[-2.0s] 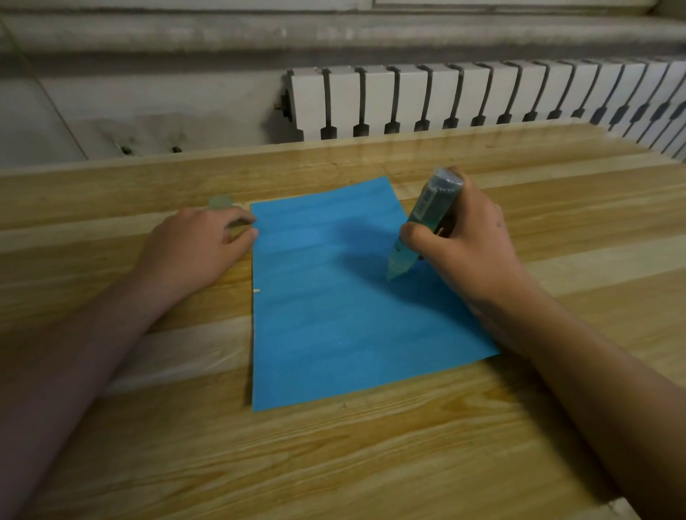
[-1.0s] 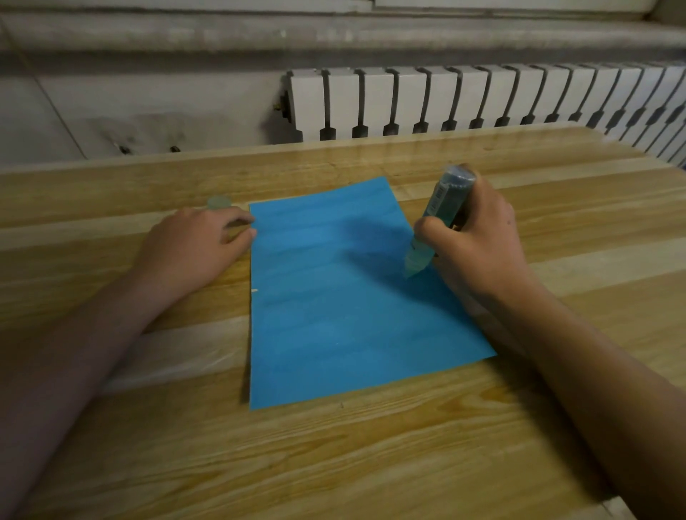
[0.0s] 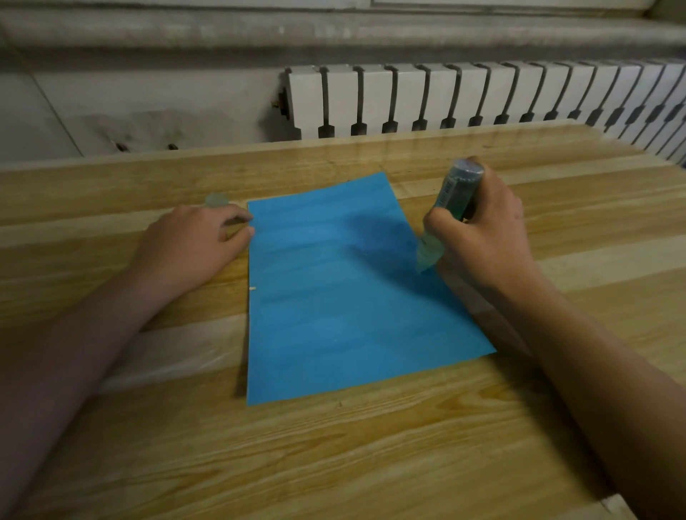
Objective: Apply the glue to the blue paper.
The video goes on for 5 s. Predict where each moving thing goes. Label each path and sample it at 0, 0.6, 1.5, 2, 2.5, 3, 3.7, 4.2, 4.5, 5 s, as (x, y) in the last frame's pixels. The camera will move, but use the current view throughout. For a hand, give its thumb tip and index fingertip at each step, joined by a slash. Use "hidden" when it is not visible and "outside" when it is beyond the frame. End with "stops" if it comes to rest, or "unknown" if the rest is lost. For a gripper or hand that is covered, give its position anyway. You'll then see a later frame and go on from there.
clear green glue bottle: (449, 212) (454, 211) (407, 198) (314, 260) (308, 269) (311, 269) (322, 266) (332, 262) (334, 262) (341, 258)
right hand: (429, 210)/(447, 204) (434, 205)/(453, 201) (375, 195)/(395, 181) (287, 265)/(317, 250) (277, 278)/(313, 259) (282, 276)/(316, 259) (290, 269)/(328, 256) (300, 263)/(338, 255) (303, 262)/(341, 254) (313, 255)/(348, 248)

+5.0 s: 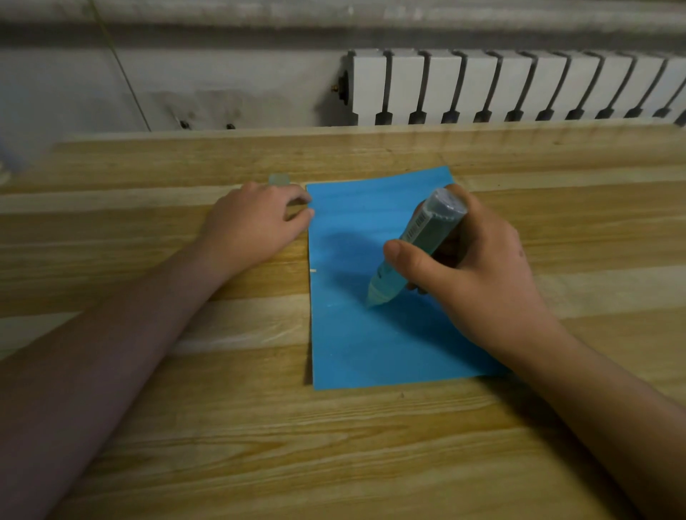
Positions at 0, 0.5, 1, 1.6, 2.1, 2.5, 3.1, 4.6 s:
clear green glue bottle: (416, 247) (427, 244) (434, 242) (443, 240) (453, 239) (459, 238) (472, 238) (499, 242)
right hand: (388, 240)/(422, 237) (398, 237)/(429, 236) (403, 233)/(433, 233) (413, 232)/(440, 232) (423, 231)/(446, 230) (431, 229)/(456, 227) (444, 232)/(465, 232) (474, 231)/(496, 238)

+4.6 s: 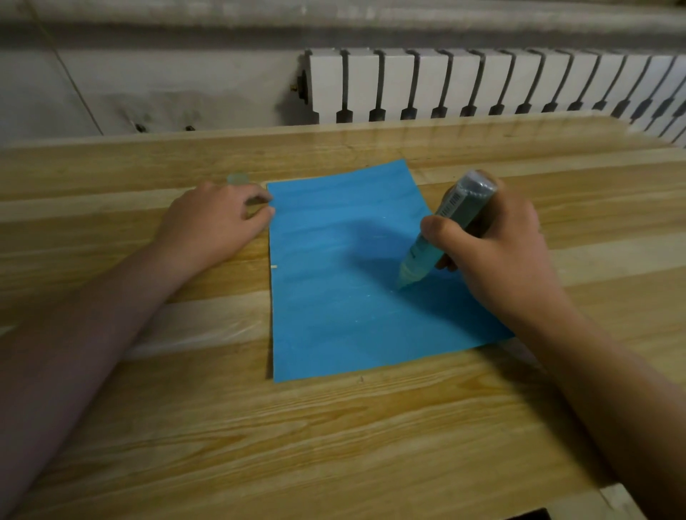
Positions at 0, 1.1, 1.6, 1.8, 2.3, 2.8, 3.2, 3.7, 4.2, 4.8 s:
clear green glue bottle: (446, 228) (464, 223) (474, 220) (478, 219) (485, 216) (496, 216) (499, 214) (512, 207) (469, 209) (353, 267)
right hand: (423, 219)/(444, 224) (444, 212)/(462, 219) (452, 210)/(472, 218) (455, 210)/(476, 217) (463, 206)/(483, 214) (476, 202)/(493, 212) (478, 198)/(499, 211) (487, 193)/(511, 206) (442, 199)/(455, 206) (331, 265)/(356, 257)

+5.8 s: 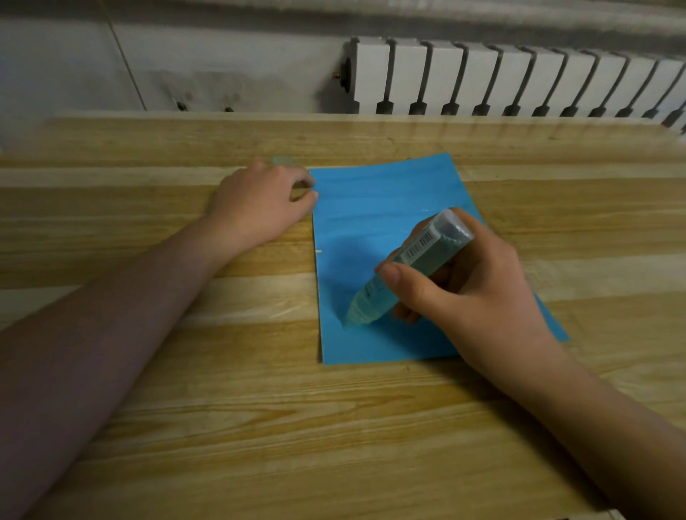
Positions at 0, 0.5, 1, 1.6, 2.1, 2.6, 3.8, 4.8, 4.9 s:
clear green glue bottle: (408, 269) (402, 270) (410, 269) (420, 268) (427, 265) (437, 262) (458, 258) (474, 259) (476, 260)
right hand: (385, 267)/(410, 257) (375, 269)/(406, 260) (387, 268)/(414, 257) (399, 263)/(424, 258) (408, 260)/(430, 253) (413, 259)/(436, 251) (435, 253)/(453, 248) (455, 251)/(468, 243) (457, 250)/(469, 242)

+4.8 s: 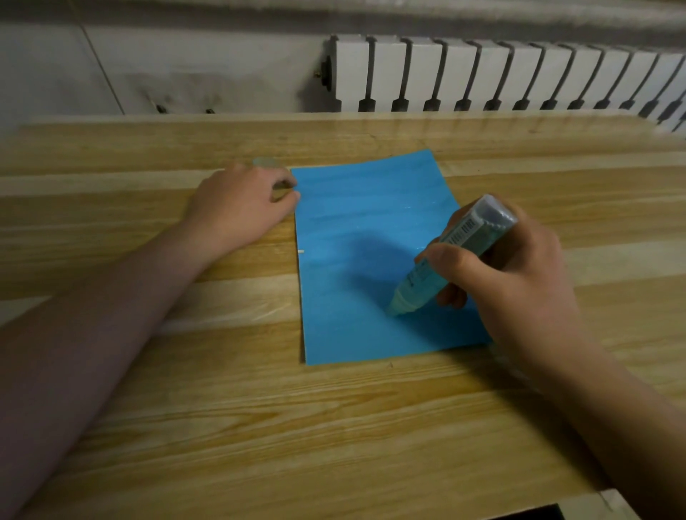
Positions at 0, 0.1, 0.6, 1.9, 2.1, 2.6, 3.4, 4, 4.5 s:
clear green glue bottle: (451, 254) (453, 255) (464, 254) (483, 255) (490, 254) (500, 252) (520, 250) (524, 252) (528, 252)
right hand: (432, 247)/(445, 238) (434, 246)/(447, 237) (445, 244)/(454, 238) (465, 244)/(475, 239) (471, 243)/(478, 238) (481, 241)/(487, 240) (501, 238)/(505, 238) (504, 239)/(512, 239) (511, 239)/(517, 242)

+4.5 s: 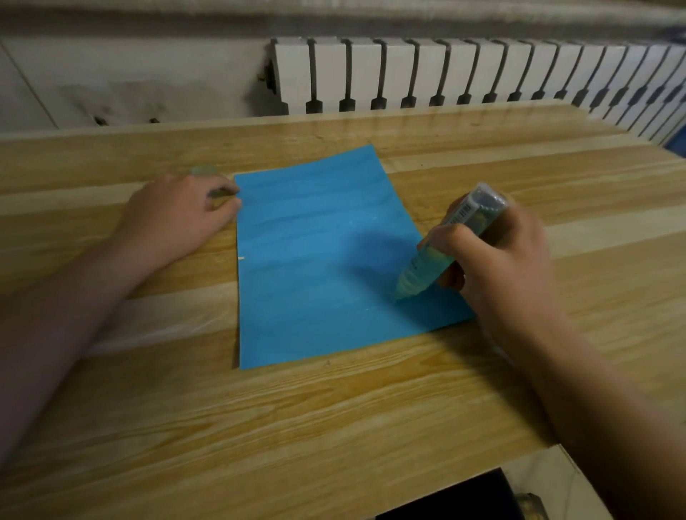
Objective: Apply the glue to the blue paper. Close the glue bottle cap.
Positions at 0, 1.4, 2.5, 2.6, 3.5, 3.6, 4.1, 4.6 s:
clear green glue bottle: (450, 241) (464, 240) (487, 235) (490, 235) (507, 223) (498, 216) (378, 182) (312, 166)
left hand: (239, 196)/(240, 186) (238, 197)/(237, 188) (238, 197)/(239, 191) (239, 196)/(238, 190) (235, 198)/(234, 192) (234, 199)/(234, 192) (235, 198)/(236, 190) (210, 178)/(199, 169)
right hand: (432, 230)/(441, 232) (444, 231)/(458, 233) (472, 224)/(480, 234) (474, 224)/(482, 233) (490, 217)/(495, 221) (480, 209)/(483, 213) (369, 171)/(375, 174) (321, 156)/(323, 155)

